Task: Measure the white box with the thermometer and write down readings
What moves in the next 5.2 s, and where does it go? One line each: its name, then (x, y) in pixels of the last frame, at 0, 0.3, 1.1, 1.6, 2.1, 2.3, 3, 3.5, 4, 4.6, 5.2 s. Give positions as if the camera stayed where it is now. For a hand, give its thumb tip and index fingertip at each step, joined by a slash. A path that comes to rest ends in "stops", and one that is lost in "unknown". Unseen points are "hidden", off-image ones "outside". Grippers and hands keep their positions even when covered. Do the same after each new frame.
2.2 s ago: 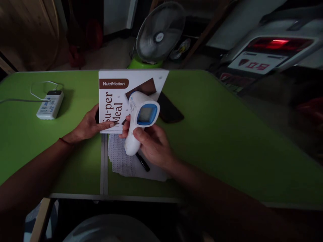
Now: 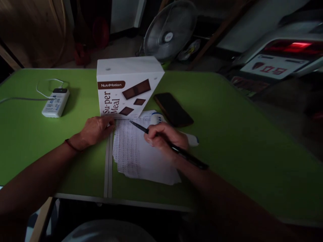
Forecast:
black pen: (169, 145) (164, 134) (161, 133) (159, 134) (161, 133) (160, 134) (160, 134) (161, 134) (162, 134) (159, 136) (158, 143)
left hand: (109, 125)/(111, 127) (112, 125)/(107, 128) (123, 132)/(111, 123) (121, 132)/(110, 126) (118, 133)/(109, 127) (119, 132)/(110, 127) (117, 132)/(109, 127) stops
right hand: (143, 137)/(143, 139) (137, 126)/(133, 128) (136, 128)/(136, 130) (136, 130)/(136, 131) (137, 131)/(138, 132) (137, 130)/(138, 131) (136, 131)/(137, 133) (136, 131)/(139, 133) (137, 130)/(140, 132) (136, 133)/(138, 135) (138, 135)/(138, 137)

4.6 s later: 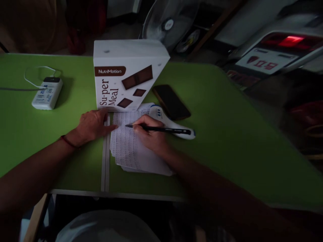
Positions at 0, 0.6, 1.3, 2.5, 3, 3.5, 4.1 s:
black pen: (158, 129) (156, 136) (160, 132) (161, 127) (160, 130) (161, 129) (161, 133)

